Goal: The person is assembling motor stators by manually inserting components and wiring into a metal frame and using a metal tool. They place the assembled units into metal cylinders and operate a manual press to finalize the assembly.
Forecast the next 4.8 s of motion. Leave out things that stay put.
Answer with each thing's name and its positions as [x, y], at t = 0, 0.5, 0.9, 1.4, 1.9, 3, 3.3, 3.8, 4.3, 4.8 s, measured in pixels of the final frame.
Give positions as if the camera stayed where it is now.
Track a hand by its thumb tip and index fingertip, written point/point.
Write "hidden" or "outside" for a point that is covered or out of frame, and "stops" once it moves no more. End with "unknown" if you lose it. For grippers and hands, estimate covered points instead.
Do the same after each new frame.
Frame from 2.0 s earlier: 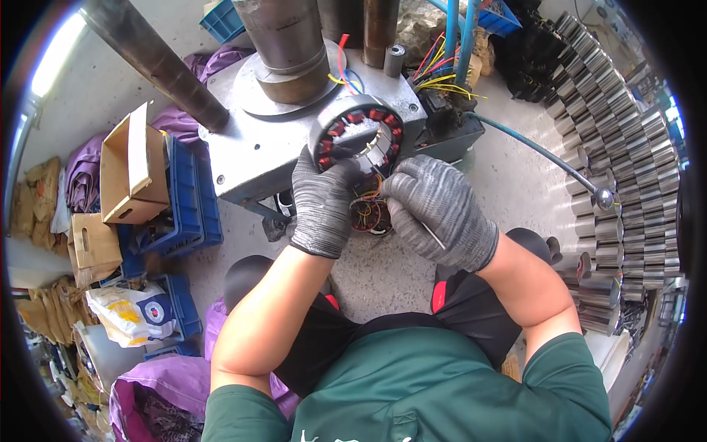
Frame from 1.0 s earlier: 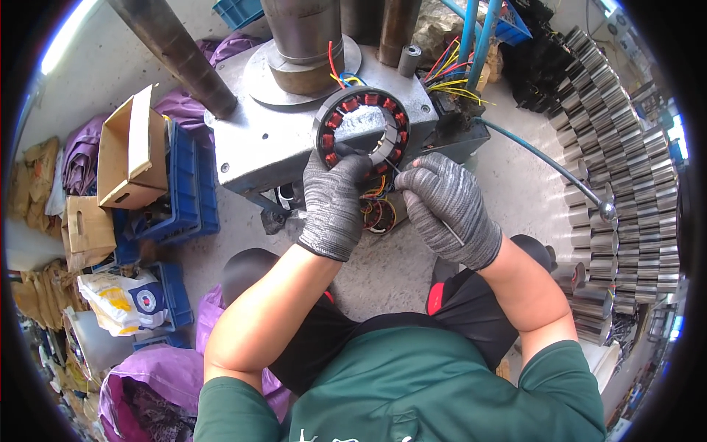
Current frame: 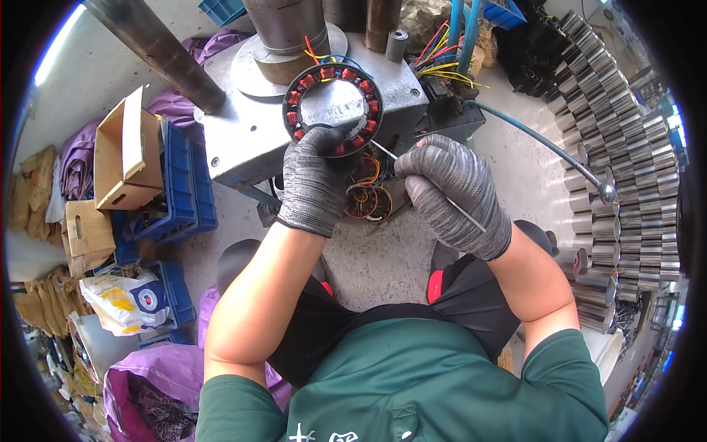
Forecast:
ring-shaped motor stator with copper coils and wires: [333, 109] [342, 110] [363, 119] [395, 121] [411, 144] [339, 118] [334, 116] [339, 116] [339, 120] [337, 123]
thin metal rod tool: [426, 185] [464, 121] [435, 138] [446, 119] [450, 120] [454, 152] [429, 172] [423, 171] [418, 174] [408, 179]
left hand: [331, 133]/[339, 125] [340, 139]/[341, 127] [361, 149]/[363, 125] [394, 154]/[384, 131] [382, 197]/[380, 179] [335, 140]/[349, 125] [331, 137]/[345, 127] [335, 139]/[343, 126] [343, 143]/[345, 118] [337, 144]/[344, 126]
right hand: [413, 178]/[406, 168] [454, 124]/[439, 103] [402, 131]/[396, 114] [415, 128]/[415, 105] [421, 139]/[429, 99] [444, 158]/[434, 143] [424, 170]/[411, 163] [412, 171]/[404, 162] [403, 171]/[396, 160] [392, 184]/[390, 169]

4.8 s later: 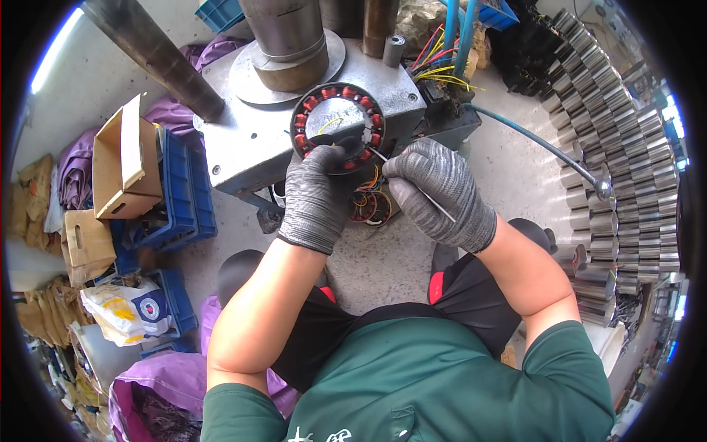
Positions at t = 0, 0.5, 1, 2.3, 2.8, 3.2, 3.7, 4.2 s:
thin metal rod tool: [411, 182] [417, 184] [413, 186] [389, 165] [401, 177] [409, 182] [402, 177] [400, 173]
left hand: [339, 149]/[345, 132] [333, 148]/[343, 134] [346, 150]/[332, 123] [350, 157]/[339, 129] [340, 148]/[322, 125] [351, 155]/[332, 126] [346, 153]/[323, 124] [348, 147]/[324, 122]
right hand: [395, 187]/[393, 174] [402, 188]/[398, 174] [402, 191]/[398, 177] [381, 182]/[371, 159] [393, 186]/[386, 173] [391, 183]/[385, 168] [398, 187]/[390, 177] [394, 188]/[386, 172]

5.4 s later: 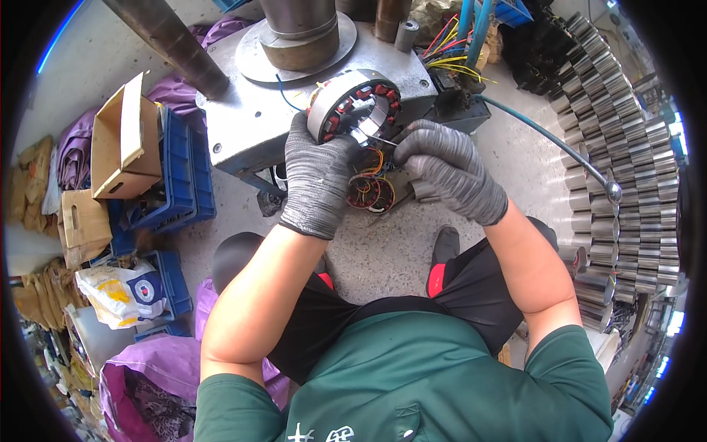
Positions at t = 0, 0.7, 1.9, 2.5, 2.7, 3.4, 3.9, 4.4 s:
ring-shaped motor stator with copper coils and wires: [355, 109] [333, 104] [341, 108] [342, 104] [343, 105] [348, 107] [349, 108] [358, 113]
thin metal rod tool: [418, 152] [454, 118] [447, 139] [438, 144] [443, 144] [440, 156] [443, 154] [446, 161]
left hand: [354, 137]/[337, 109] [333, 125]/[338, 115] [341, 140]/[349, 105] [343, 132]/[344, 107] [342, 133]/[351, 108] [347, 133]/[347, 111] [347, 131]/[351, 111] [350, 139]/[354, 111]
right hand: [416, 163]/[405, 156] [455, 123]/[438, 111] [427, 141]/[412, 131] [424, 147]/[415, 135] [427, 147]/[418, 137] [425, 156]/[416, 144] [425, 151]/[419, 141] [427, 158]/[419, 147]

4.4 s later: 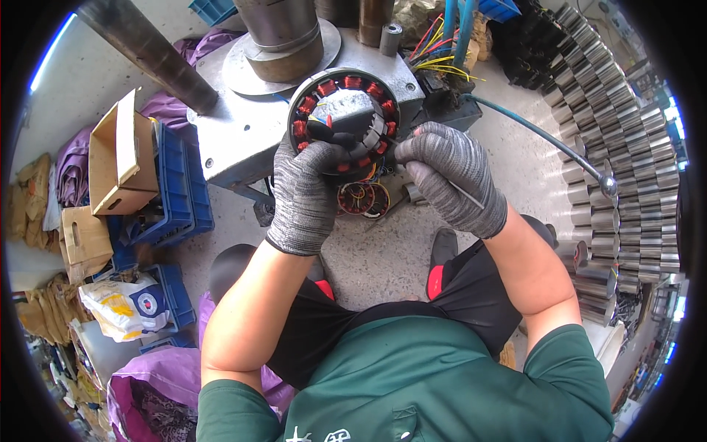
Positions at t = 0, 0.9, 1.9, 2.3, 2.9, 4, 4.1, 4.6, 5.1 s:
ring-shaped motor stator with copper coils and wires: [344, 122] [313, 116] [279, 106] stops
thin metal rod tool: [431, 166] [454, 65] hidden hidden hidden hidden hidden hidden hidden
left hand: [334, 148]/[339, 120] [308, 146]/[306, 116] [274, 122]/[255, 102] [272, 117]/[250, 84] [272, 116]/[249, 82] [232, 82]/[229, 77] [219, 80]/[223, 76] [227, 89]/[233, 82] [266, 111]/[250, 83]
right hand: [411, 164]/[403, 154] [445, 63]/[434, 51] [419, 16]/[413, 18] [411, 10]/[409, 16] outside/[422, 3] [425, 187]/[426, 181] [410, 217]/[414, 215] [407, 208]/[410, 213] [399, 210]/[403, 213]

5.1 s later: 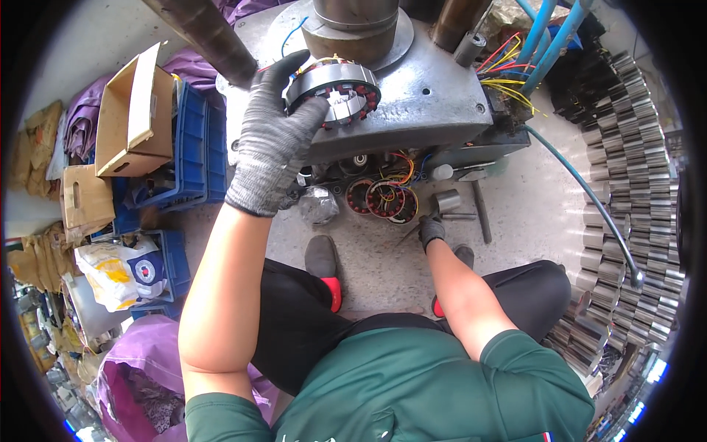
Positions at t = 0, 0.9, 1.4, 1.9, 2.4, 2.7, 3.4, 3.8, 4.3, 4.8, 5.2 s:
ring-shaped motor stator with copper coils and wires: [335, 93] [397, 98] [394, 93] [371, 91] [386, 90] [378, 94] [387, 86] [382, 87] [377, 84] [375, 87] [387, 88]
flat metal file: [410, 233] [455, 244] [469, 213] [443, 210] [453, 222] [446, 223] [473, 227] [459, 227] [448, 212] [465, 219] [480, 234]
left hand: [320, 100]/[304, 59] [377, 121]/[361, 70] [376, 118]/[359, 68] [363, 119]/[343, 88] [376, 109]/[360, 83] [365, 99]/[348, 81] [380, 113]/[358, 75] [363, 116]/[353, 77] [360, 89]/[350, 77] [362, 114]/[351, 77] [371, 119]/[355, 73]
right hand: [422, 215]/[425, 218] [460, 235]/[461, 208] [447, 214]/[443, 173] [437, 214]/[422, 168] [442, 218]/[428, 171] [440, 218]/[422, 173] [432, 213]/[437, 160] [434, 206]/[431, 161] [425, 199]/[417, 157] [442, 208]/[432, 166] [440, 213]/[451, 159]

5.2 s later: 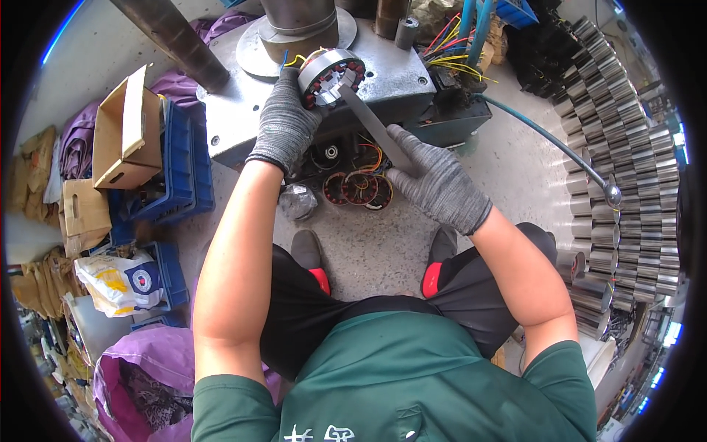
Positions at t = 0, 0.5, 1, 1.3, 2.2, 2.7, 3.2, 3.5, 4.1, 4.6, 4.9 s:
ring-shaped motor stator with copper coils and wires: [333, 78] [334, 80] [338, 78] [338, 81] [338, 79] [340, 78] [338, 79] [338, 79] [346, 81] stops
flat metal file: [389, 146] [372, 142] [382, 147] [379, 149] [377, 144] [381, 143] [376, 144] [375, 138] [371, 136] [390, 145] [408, 206]
left hand: [323, 108]/[306, 72] [332, 112]/[307, 76] [333, 111]/[309, 76] [330, 111]/[309, 80] [333, 104]/[312, 77] [331, 105]/[309, 73] [326, 105]/[309, 74] [327, 104]/[309, 76] [337, 106]/[317, 80] stops
right hand: [392, 174]/[393, 125] [377, 159]/[381, 124] [385, 164]/[386, 126] [380, 164]/[382, 125] [380, 165]/[382, 125] [391, 165]/[383, 127] [393, 175]/[377, 129] [391, 170]/[377, 127] [380, 154]/[368, 117] [410, 179]/[393, 141] [399, 213]/[396, 176]

